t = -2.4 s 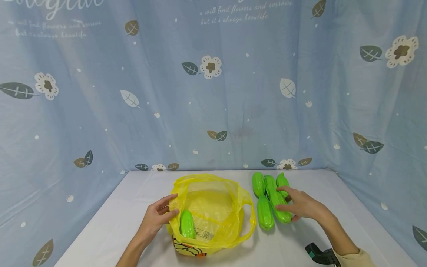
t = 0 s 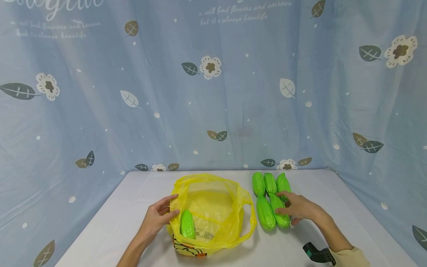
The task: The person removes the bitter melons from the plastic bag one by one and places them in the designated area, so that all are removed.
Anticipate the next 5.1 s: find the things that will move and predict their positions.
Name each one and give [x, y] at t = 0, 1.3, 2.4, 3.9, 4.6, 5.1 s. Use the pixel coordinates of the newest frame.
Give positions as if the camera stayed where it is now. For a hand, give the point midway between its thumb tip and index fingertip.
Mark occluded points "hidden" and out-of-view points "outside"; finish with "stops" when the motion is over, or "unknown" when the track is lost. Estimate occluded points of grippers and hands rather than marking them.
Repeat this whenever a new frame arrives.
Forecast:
right hand: [276, 205] [278, 194] [258, 188] [209, 199] [200, 211] [192, 217]

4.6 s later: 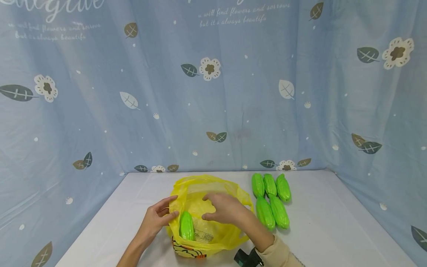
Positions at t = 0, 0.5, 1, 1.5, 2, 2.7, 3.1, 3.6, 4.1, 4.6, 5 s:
green bitter melon: [187, 227] [187, 227] [187, 227] [187, 227] [187, 227] [187, 228] [189, 228] [193, 227] [199, 225] [204, 219] [210, 215]
right hand: [200, 213] [191, 219] [185, 223] [183, 224] [181, 225] [181, 226] [182, 225] [186, 224] [192, 220] [198, 214] [205, 209]

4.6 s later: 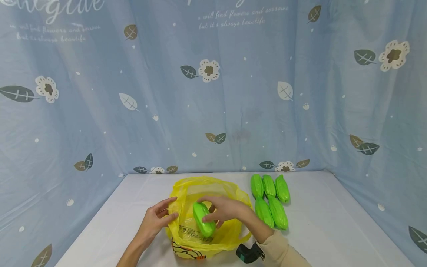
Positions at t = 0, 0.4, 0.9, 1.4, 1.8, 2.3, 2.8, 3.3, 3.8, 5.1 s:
green bitter melon: [204, 220] [209, 215] [220, 210] [233, 206] [244, 204] [259, 203] [270, 203] [279, 204] [288, 205] [294, 214]
right hand: [197, 215] [204, 210] [215, 204] [230, 199] [241, 197] [258, 195] [269, 196] [278, 198] [287, 198] [294, 208]

